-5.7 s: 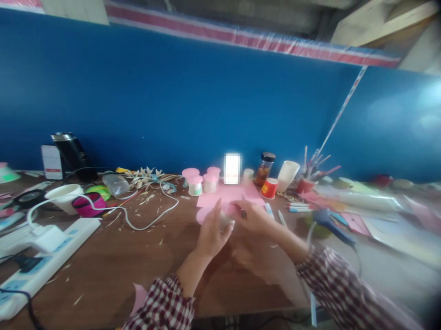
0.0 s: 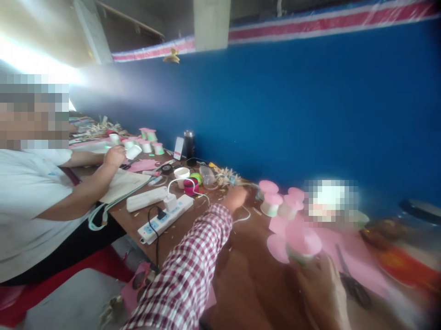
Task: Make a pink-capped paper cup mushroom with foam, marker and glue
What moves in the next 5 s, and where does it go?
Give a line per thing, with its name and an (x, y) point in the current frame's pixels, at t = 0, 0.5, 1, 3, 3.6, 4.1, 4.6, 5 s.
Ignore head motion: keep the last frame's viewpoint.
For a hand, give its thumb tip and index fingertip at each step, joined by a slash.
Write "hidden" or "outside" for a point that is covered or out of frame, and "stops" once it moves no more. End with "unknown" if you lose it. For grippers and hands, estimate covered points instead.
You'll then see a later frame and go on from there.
pink-capped paper cup mushroom: (303, 244) (304, 243) (320, 241) (315, 231) (312, 233) (312, 233) (310, 233) (308, 232)
tangle of pale scraps and wires: (227, 177) (221, 174) (223, 176) (223, 176) (223, 176) (223, 176) (214, 176) (211, 177)
left hand: (245, 196)/(246, 198) (236, 191)/(234, 186) (255, 202)/(256, 196) (259, 182)/(263, 184) (250, 186)/(252, 185) (249, 189)/(246, 187) (237, 182)/(235, 185) (235, 181)/(234, 184)
right hand: (294, 256)/(306, 249) (294, 256)/(307, 249) (308, 252)/(321, 247) (304, 241)/(317, 236) (300, 242)/(313, 239) (300, 242)/(312, 240) stops

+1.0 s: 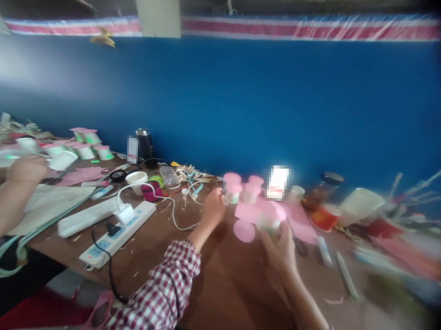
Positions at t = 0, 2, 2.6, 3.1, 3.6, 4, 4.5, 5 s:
pink-capped paper cup mushroom: (271, 217) (268, 210) (266, 212) (266, 212) (265, 212) (264, 212) (264, 210) (261, 209)
tangle of pale scraps and wires: (189, 176) (189, 176) (189, 176) (189, 176) (178, 176) (175, 178) (180, 177) (180, 177)
left hand: (219, 196)/(221, 189) (223, 176)/(227, 177) (215, 181)/(217, 180) (215, 184)/(212, 183) (203, 179)/(202, 182) (201, 178)/(200, 181) (225, 177)/(225, 178) (264, 222)/(257, 206)
right hand: (263, 228)/(273, 222) (260, 220)/(270, 214) (258, 222)/(268, 217) (258, 222)/(267, 218) (256, 223)/(265, 217) (255, 223)/(265, 217) (256, 220)/(269, 212) (254, 222)/(267, 213)

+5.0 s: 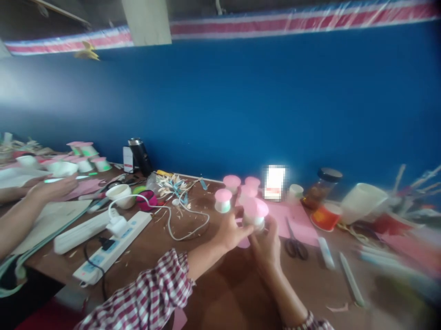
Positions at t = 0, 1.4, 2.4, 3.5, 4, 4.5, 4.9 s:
pink-capped paper cup mushroom: (256, 213) (214, 179) stops
left hand: (259, 227)/(252, 211) (217, 186)/(212, 183) (216, 170)/(205, 172) (218, 184)/(204, 170) (216, 182)/(206, 169) (217, 183)/(207, 168) (207, 184)/(202, 169)

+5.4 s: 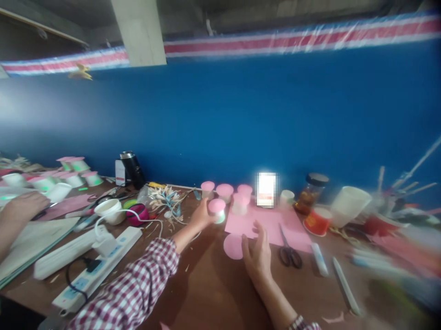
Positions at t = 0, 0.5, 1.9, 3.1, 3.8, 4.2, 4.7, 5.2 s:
pink-capped paper cup mushroom with green marks: (217, 211) (206, 201) (203, 197) (206, 200) stops
left hand: (219, 217)/(209, 197) (207, 204)/(194, 190) (205, 201)/(190, 187) (218, 213)/(221, 216) (220, 215)/(220, 216) (195, 215)/(194, 218) (187, 208)/(188, 210) (184, 209)/(185, 212)

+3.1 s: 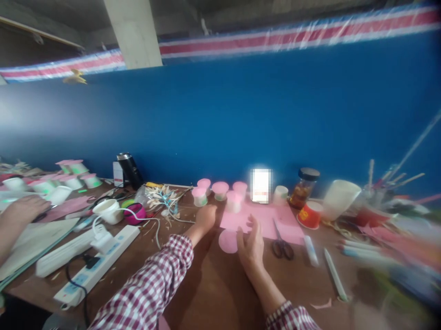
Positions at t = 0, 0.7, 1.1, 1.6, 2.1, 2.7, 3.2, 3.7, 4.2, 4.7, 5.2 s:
pink-capped paper cup mushroom: (234, 201) (234, 201) (234, 201) (234, 201) (234, 201) (234, 201) (234, 201) (225, 197) (218, 200) stops
left hand: (213, 210)/(217, 213) (215, 212)/(216, 213) (191, 212)/(190, 216) (183, 206)/(184, 208) (181, 207)/(182, 210) (182, 201)/(186, 202) (231, 209)/(224, 201) (230, 203)/(221, 197) (222, 205)/(218, 204) (218, 206)/(215, 205) (238, 199)/(240, 194)

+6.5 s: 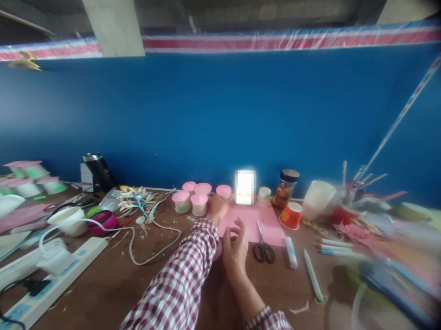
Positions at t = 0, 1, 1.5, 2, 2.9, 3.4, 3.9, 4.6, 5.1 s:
pink foam circle: (218, 250) (218, 250) (218, 250) (218, 250) (218, 250) (209, 263) (222, 259) (235, 237) (228, 244)
right hand: (230, 228)/(237, 218) (228, 229)/(234, 219) (229, 229)/(235, 217) (231, 228)/(237, 217) (225, 230)/(230, 218) (218, 261)/(214, 244) (229, 260)/(229, 248) (250, 245)/(247, 238) (260, 247)/(260, 239)

